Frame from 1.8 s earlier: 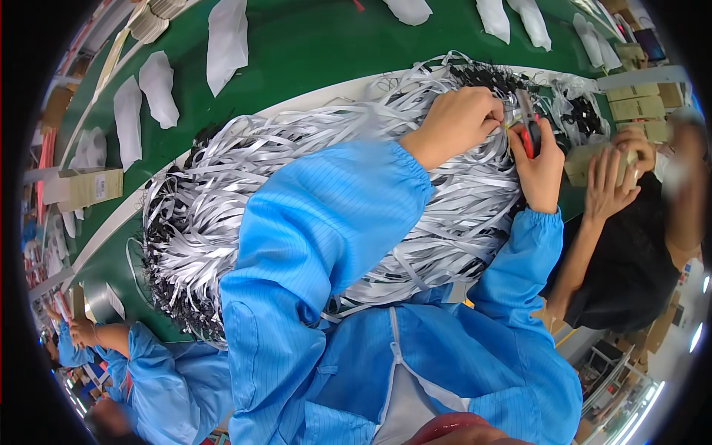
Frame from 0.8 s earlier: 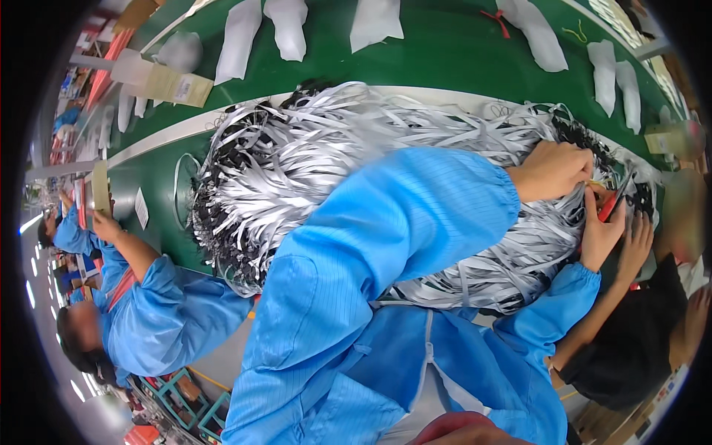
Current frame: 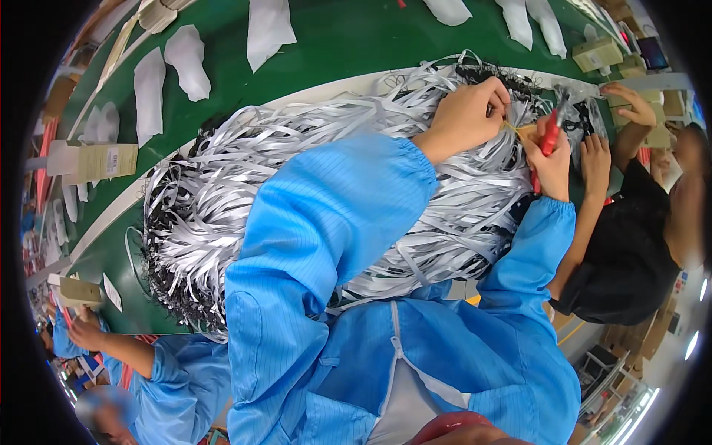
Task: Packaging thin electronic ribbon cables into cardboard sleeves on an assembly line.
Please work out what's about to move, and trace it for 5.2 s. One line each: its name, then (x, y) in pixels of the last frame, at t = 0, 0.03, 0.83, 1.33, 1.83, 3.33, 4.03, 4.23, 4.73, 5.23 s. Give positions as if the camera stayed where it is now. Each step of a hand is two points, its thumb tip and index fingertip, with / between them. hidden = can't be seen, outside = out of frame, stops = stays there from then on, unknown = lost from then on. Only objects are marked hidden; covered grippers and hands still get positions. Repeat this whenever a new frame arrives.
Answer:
red-handled scissors: (550, 136) (553, 137) outside hidden hidden hidden hidden hidden hidden hidden
yellow twist tie: (512, 127) (514, 127) (411, 1) stops
left hand: (500, 110)/(500, 105) (500, 110)/(500, 104) (490, 107)/(495, 103) (492, 106)/(496, 101) (478, 105)/(495, 100) outside (363, 28)/outside (339, 39)/outside outside outside
right hand: (523, 138)/(536, 128) (527, 140)/(540, 130) (433, 18)/outside unknown

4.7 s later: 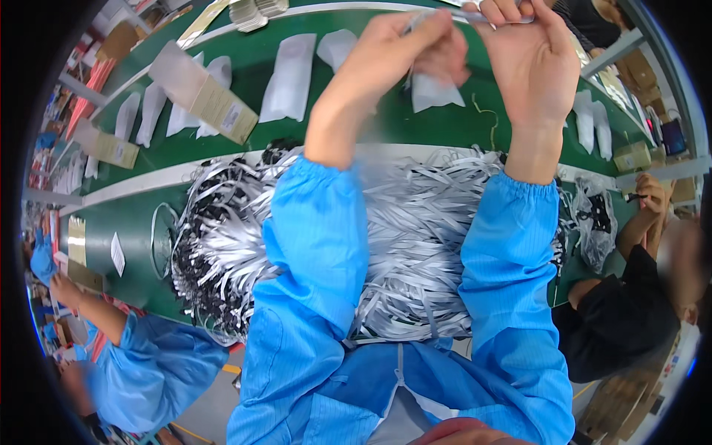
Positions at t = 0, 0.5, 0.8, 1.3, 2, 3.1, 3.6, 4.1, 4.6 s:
silver ribbon strap: (458, 16) (365, 30) (411, 31) (438, 48) (196, 37) hidden hidden hidden hidden
left hand: (460, 27)/(462, 43) outside outside/(417, 31) (249, 6)/(214, 7) outside outside unknown
right hand: outside/(527, 9) outside/(435, 7) (408, 41)/(397, 13) (463, 38)/(456, 27) (217, 7)/(212, 4) (234, 224)/(250, 216) (252, 205)/(270, 202) (300, 115)/(304, 119) (337, 182)/(339, 154)

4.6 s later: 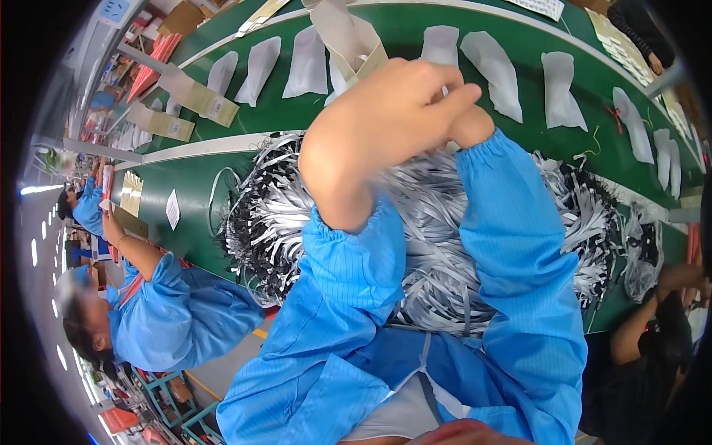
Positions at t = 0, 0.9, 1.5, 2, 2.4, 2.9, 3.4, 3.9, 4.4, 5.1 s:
silver ribbon strap: hidden (450, 100) (613, 149) (561, 24) (454, 1) (548, 46) (444, 41) (438, 50) hidden hidden
beige cardboard sleeve box: (205, 100) (205, 100) (205, 100) (205, 100) (205, 100) (205, 100) (234, 83) (342, 104) (349, 117) (347, 69)
left hand: (479, 92)/(456, 111) (474, 149)/(476, 95) (568, 207)/(586, 181) (522, 29)/(530, 66) outside (383, 61)/(356, 50) (255, 79)/(222, 82) (389, 144)/(329, 105) (389, 145)/(337, 111) (380, 202)/(378, 176)
right hand: (400, 167)/(405, 141) (475, 94)/(488, 81) unknown

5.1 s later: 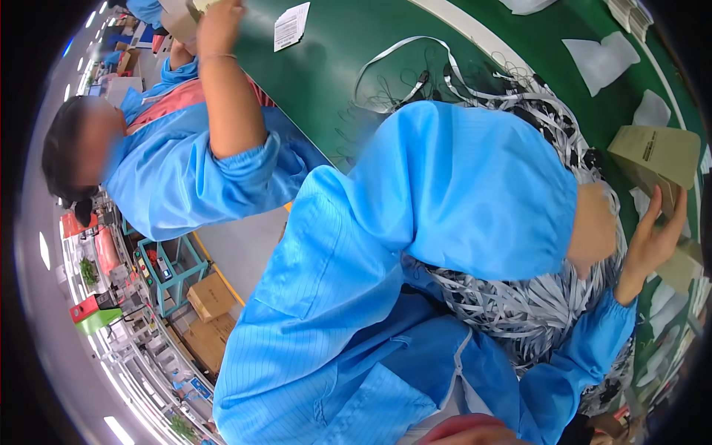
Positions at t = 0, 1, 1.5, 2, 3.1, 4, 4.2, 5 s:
beige cardboard sleeve box: (656, 161) (649, 146) (649, 146) (649, 146) (649, 146) (686, 181) (687, 229) (687, 229)
silver ribbon strap: hidden hidden (667, 289) (689, 319) (676, 258) (688, 241) (689, 219) hidden
left hand: (580, 267)/(588, 237) (589, 207)/(588, 192) (635, 328)/(648, 299) (698, 253)/(668, 262) (642, 262)/(639, 248) (645, 181)/(653, 133) (607, 192)/(615, 172) (608, 223)/(606, 217)
right hand: (667, 196)/(679, 182) (614, 234)/(622, 223) (683, 304)/(686, 287) unknown

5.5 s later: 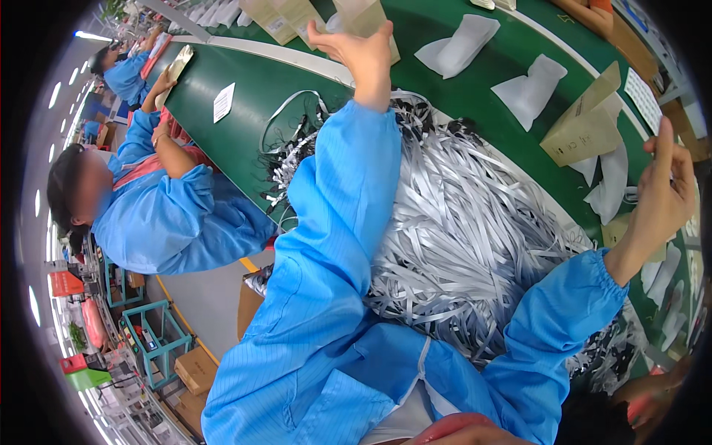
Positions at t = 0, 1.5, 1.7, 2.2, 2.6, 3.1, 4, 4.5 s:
beige cardboard sleeve box: (583, 129) (583, 129) (583, 129) (583, 129) (617, 156) (638, 173) (630, 132) (618, 136)
silver ribbon strap: hidden (591, 139) (575, 129) (545, 113) (525, 103) (534, 93) (487, 62) (493, 62)
beige cardboard sleeve box: (365, 22) (532, 129) (533, 126) (530, 104) (540, 100) (523, 101) (491, 67) (497, 67)
left hand: (378, 23)/(318, 21) (512, 179)/(518, 107) (522, 176)/(524, 104) (520, 158)/(511, 85) (527, 146)/(527, 65) (518, 137)/(523, 67) (511, 98)/(475, 30) (516, 105)/(480, 36)
right hand: (660, 123)/(650, 132) (663, 211)/(624, 142) (611, 140)/(591, 110) (666, 152)/(679, 131) (629, 191)/(645, 144) (635, 209)/(661, 164) (631, 175)/(660, 135) (617, 176)/(647, 138)

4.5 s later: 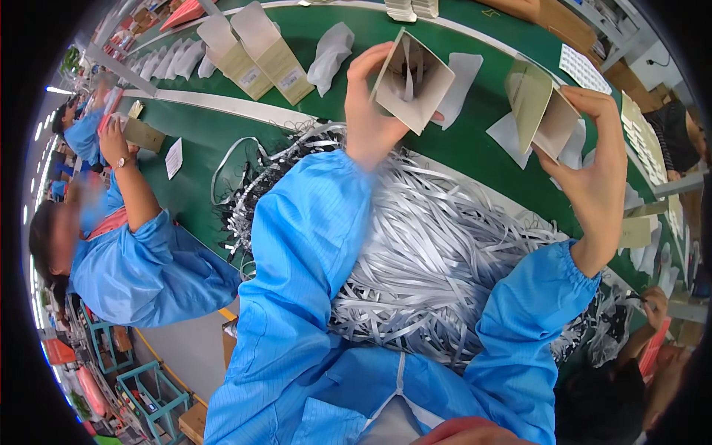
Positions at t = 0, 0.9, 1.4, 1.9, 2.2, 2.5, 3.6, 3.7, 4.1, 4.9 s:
silver ribbon strap: hidden hidden (529, 140) (522, 136) (518, 133) (519, 121) hidden hidden hidden hidden
beige cardboard sleeve box: (543, 111) (545, 146) (528, 161) (565, 112) (526, 124) (522, 141) (600, 182) (599, 184) (600, 191) (600, 191)
silver ribbon strap: (409, 78) (428, 95) (434, 92) (441, 92) (426, 87) (435, 91) hidden hidden hidden hidden
beige cardboard sleeve box: (412, 81) (429, 103) (427, 103) (437, 94) (423, 89) (428, 92) (446, 72) (459, 74) (469, 97) (469, 97)
left hand: (439, 113)/(394, 56) (437, 130)/(414, 69) (449, 147)/(429, 75) (441, 139)/(420, 78) (438, 136)/(411, 77) (448, 139)/(421, 70) (467, 114)/(424, 72) (477, 117)/(434, 74) (443, 166)/(443, 141) outside
right hand: (551, 150)/(570, 100) (555, 188)/(585, 133) (544, 218)/(563, 145) (557, 152)/(579, 103) (534, 163)/(553, 96) (543, 187)/(560, 111) (619, 195)/(633, 174) (621, 196)/(633, 176) (646, 195)/(662, 173) (505, 147)/(473, 179)

